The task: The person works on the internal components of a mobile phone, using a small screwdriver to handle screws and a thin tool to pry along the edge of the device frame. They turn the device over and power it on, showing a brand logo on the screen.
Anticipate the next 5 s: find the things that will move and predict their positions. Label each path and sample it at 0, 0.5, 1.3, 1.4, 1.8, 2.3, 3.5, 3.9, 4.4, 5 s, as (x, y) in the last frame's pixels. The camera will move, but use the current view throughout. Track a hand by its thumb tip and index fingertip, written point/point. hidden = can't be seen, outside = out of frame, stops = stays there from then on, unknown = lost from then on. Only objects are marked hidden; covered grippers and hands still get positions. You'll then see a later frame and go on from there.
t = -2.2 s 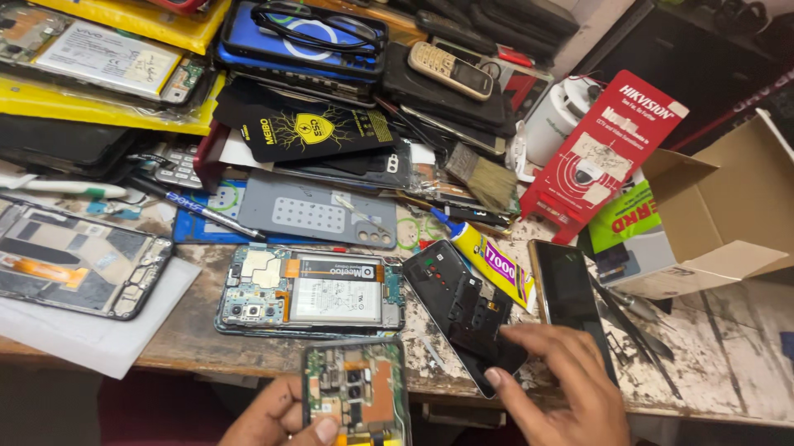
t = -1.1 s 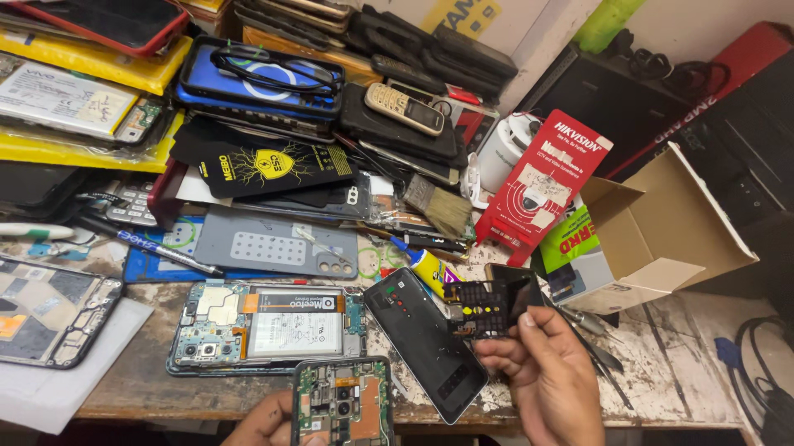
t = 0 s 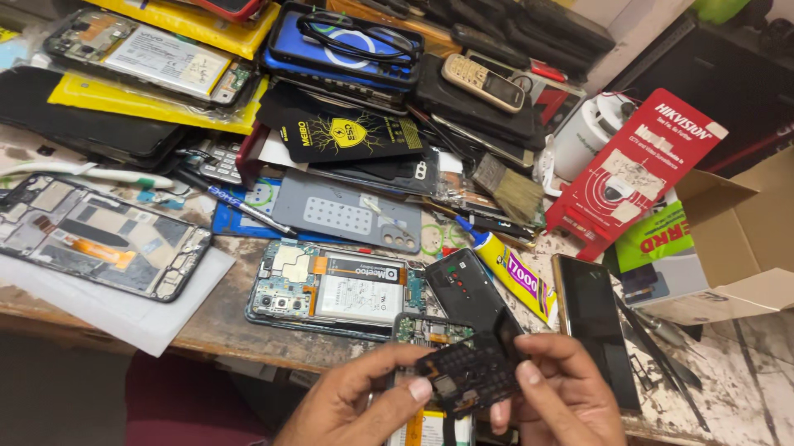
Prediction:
opened smartphone with silver frame: (432, 403) (433, 413) (432, 422) (431, 425) (432, 419) (441, 428) (432, 434) (432, 434) (427, 437) (420, 437)
black motherboard cover plate: (471, 369) (453, 383) (471, 381) (468, 384) (510, 393) (445, 395) (436, 392) (437, 391) (432, 396) (424, 391)
left hand: (420, 389)/(441, 363) (428, 409)/(443, 395) (421, 434)/(406, 312) (419, 434)/(407, 320) (403, 403)/(408, 329) (403, 416)/(410, 330) (391, 389)/(416, 334) (394, 387)/(414, 336) (390, 383)/(414, 340) (391, 382)/(409, 340)
right hand: (528, 376)/(523, 346) (487, 383)/(503, 343) (511, 429)/(514, 404) (506, 430)/(515, 405) (552, 428)/(557, 410) (469, 433)/(473, 414) outside/(445, 428) outside/(444, 425) (450, 439)/(438, 430) (446, 440)/(436, 421)

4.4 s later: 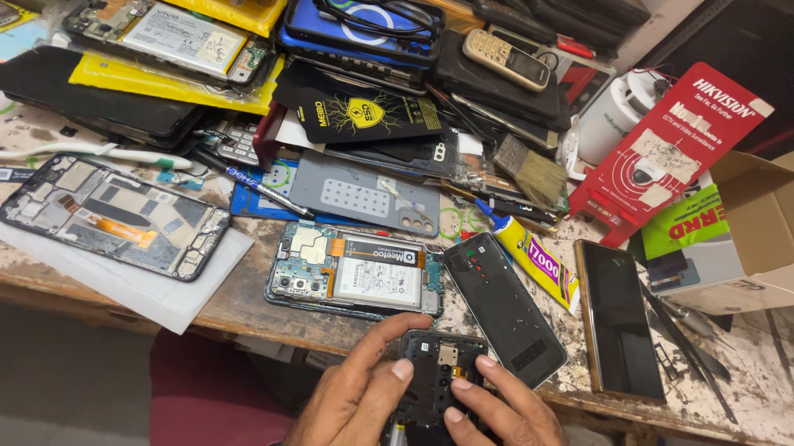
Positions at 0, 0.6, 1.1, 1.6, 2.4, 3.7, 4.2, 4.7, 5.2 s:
opened smartphone with silver frame: (437, 419) (429, 418) (420, 399) (424, 403) (435, 402) (431, 427) (434, 420) (430, 413) (431, 396)
black motherboard cover plate: (442, 378) (434, 374) (422, 361) (429, 367) (438, 364) (444, 394) (446, 386) (444, 375) (441, 357)
left hand: (399, 365)/(423, 322) (400, 364)/(417, 322) (385, 353)/(402, 307) (394, 360)/(408, 312) (405, 381)/(413, 303) (409, 387)/(419, 381) (401, 411)/(410, 399) (407, 416)/(426, 390) (403, 398)/(417, 360)
right hand: (460, 422)/(448, 412) (456, 422)/(446, 403) (515, 414)/(508, 383) (461, 393)/(467, 386) (472, 393)/(463, 362) (464, 375)/(457, 345) (471, 369)/(460, 344) (471, 363)/(475, 328) (472, 412)/(470, 393)

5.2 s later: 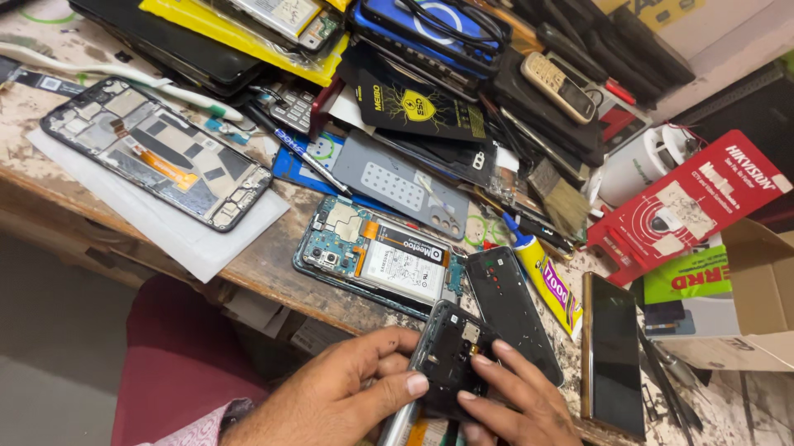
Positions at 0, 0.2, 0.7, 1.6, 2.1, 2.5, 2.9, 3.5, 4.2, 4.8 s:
opened smartphone with silver frame: (437, 390) (445, 388) (446, 394) (448, 394) (445, 393) (440, 391) (447, 411) (435, 420) (423, 417) (427, 426)
black motherboard cover plate: (453, 354) (461, 347) (463, 352) (462, 350) (458, 349) (455, 356) (462, 381) (451, 393) (440, 389) (439, 406)
left hand: (418, 386)/(431, 352) (421, 387)/(435, 351) (427, 388)/(444, 355) (427, 391)/(445, 359) (420, 389)/(436, 354) (406, 379)/(426, 358) (414, 410)/(425, 369) (415, 408)/(418, 371) (407, 395)/(420, 372) (415, 395)/(411, 386)
right hand: (467, 414)/(472, 395) (487, 390)/(491, 382) (492, 397)/(494, 386) (479, 403)/(492, 387) (485, 410)/(483, 390) (472, 411)/(456, 401) (469, 376)/(478, 322) (437, 389)/(437, 361) (454, 383)/(448, 380) (435, 370)/(428, 361)

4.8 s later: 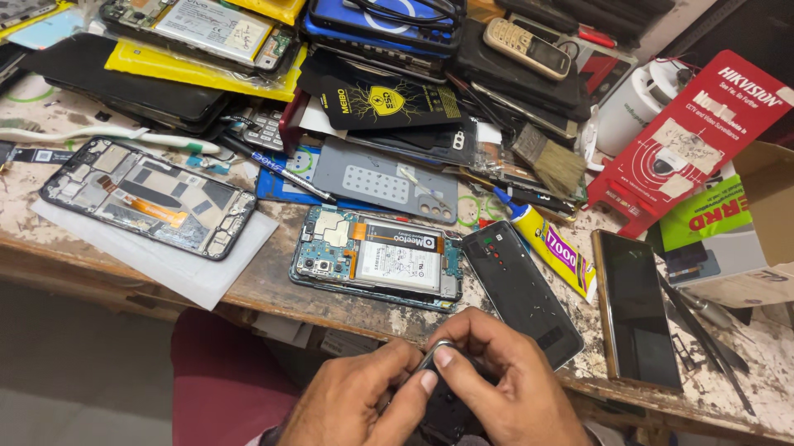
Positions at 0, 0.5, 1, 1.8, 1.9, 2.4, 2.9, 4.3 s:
opened smartphone with silver frame: (440, 411) (422, 396) (427, 395) (421, 391) (421, 389) (420, 385) (422, 387) (412, 385)
black motherboard cover plate: (449, 390) (433, 368) (436, 364) (428, 356) (428, 353) (427, 348) (431, 349) (416, 352)
left hand: (421, 384)/(418, 376) (400, 366)/(406, 365) (410, 365)/(440, 334) (406, 361)/(428, 321) (403, 361)/(426, 321) (404, 354)/(427, 314) (406, 359)/(431, 315) (392, 361)/(409, 319)
right hand: (441, 356)/(434, 348) (473, 362)/(455, 361) (473, 352)/(451, 352) (462, 387)/(446, 375) (457, 384)/(447, 372) (461, 402)/(443, 369) (461, 407)/(451, 348) (448, 380)/(443, 346)

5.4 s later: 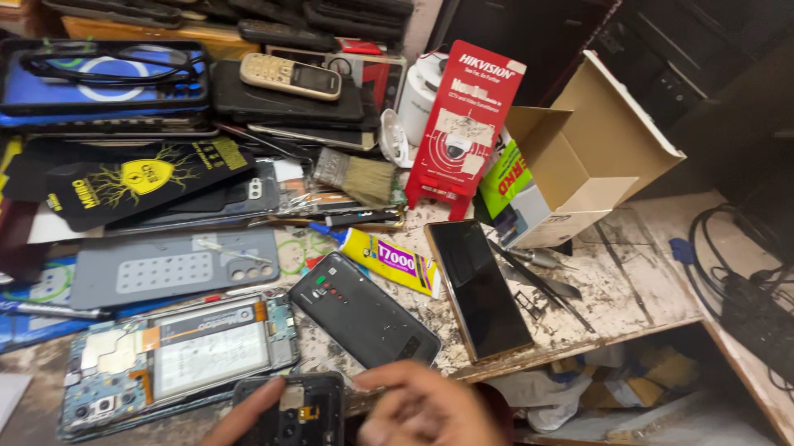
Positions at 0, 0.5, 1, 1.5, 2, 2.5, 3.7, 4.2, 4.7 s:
opened smartphone with silver frame: (292, 424) (322, 410) (310, 405) (308, 399) (308, 406) (304, 411) (306, 424) (309, 421) (309, 413)
black motherboard cover plate: (293, 413) (324, 366) (313, 362) (311, 356) (309, 366) (304, 372) stops
small silver screwdriver: (543, 259) (543, 259) (574, 265) (447, 315) (412, 311) (458, 304) (417, 355) (412, 360) (409, 389)
left hand: (271, 425)/(286, 386) (303, 390)/(317, 326) (297, 397)/(279, 309) (304, 405)/(273, 305) (311, 429)/(274, 304) (310, 421)/(280, 311) (294, 390)/(307, 383) (299, 392)/(312, 382) (303, 423)/(282, 317)
right hand: (373, 422)/(365, 384) (528, 276)/(528, 257) (567, 279)/(575, 262) (438, 327)/(464, 299) (406, 322)/(426, 297) (451, 308)/(495, 285) (410, 357)/(446, 330) (404, 362)/(439, 334) (403, 398)/(420, 376)

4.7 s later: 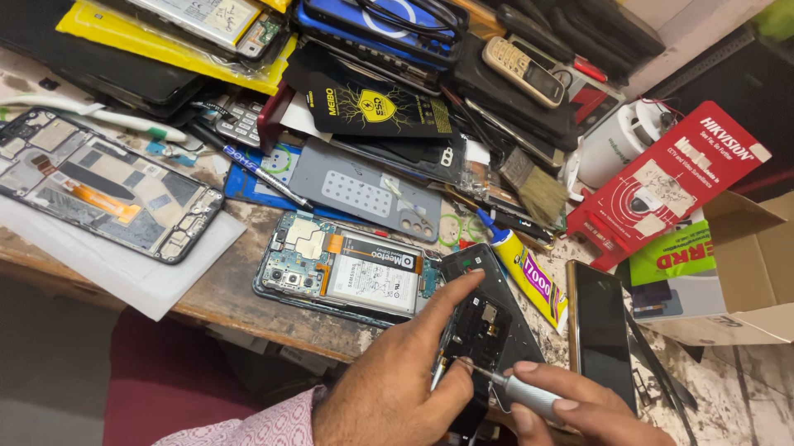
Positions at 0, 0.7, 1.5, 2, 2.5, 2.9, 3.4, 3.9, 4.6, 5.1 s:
opened smartphone with silver frame: (469, 365) (468, 368) (463, 367) (462, 364) (461, 356) (469, 360) (462, 343) (462, 346) (467, 354) (467, 353)
black motherboard cover plate: (478, 331) (477, 335) (472, 333) (472, 330) (471, 323) (481, 329) (471, 309) (473, 313) stops
small silver screwdriver: (533, 396) (517, 395) (498, 386) (499, 396) (551, 384) (593, 374) (645, 362) (605, 354) (542, 387) (538, 391)
left hand: (463, 371)/(471, 271) (459, 385)/(469, 271) (454, 383)/(461, 267) (449, 379)/(446, 265) (456, 370)/(456, 255) (463, 377)/(459, 262) (447, 354)/(456, 258) (469, 350)/(481, 296) (479, 357)/(480, 343) (474, 352)/(477, 344)
right hand: (523, 401)/(560, 392) (508, 399)/(539, 394) (525, 416)/(506, 368) (491, 399)/(496, 344) (494, 415)/(496, 365) (494, 402)/(491, 362) (630, 367)/(653, 348) (589, 352)/(610, 336) (532, 390)/(570, 387) (527, 395)/(569, 389)

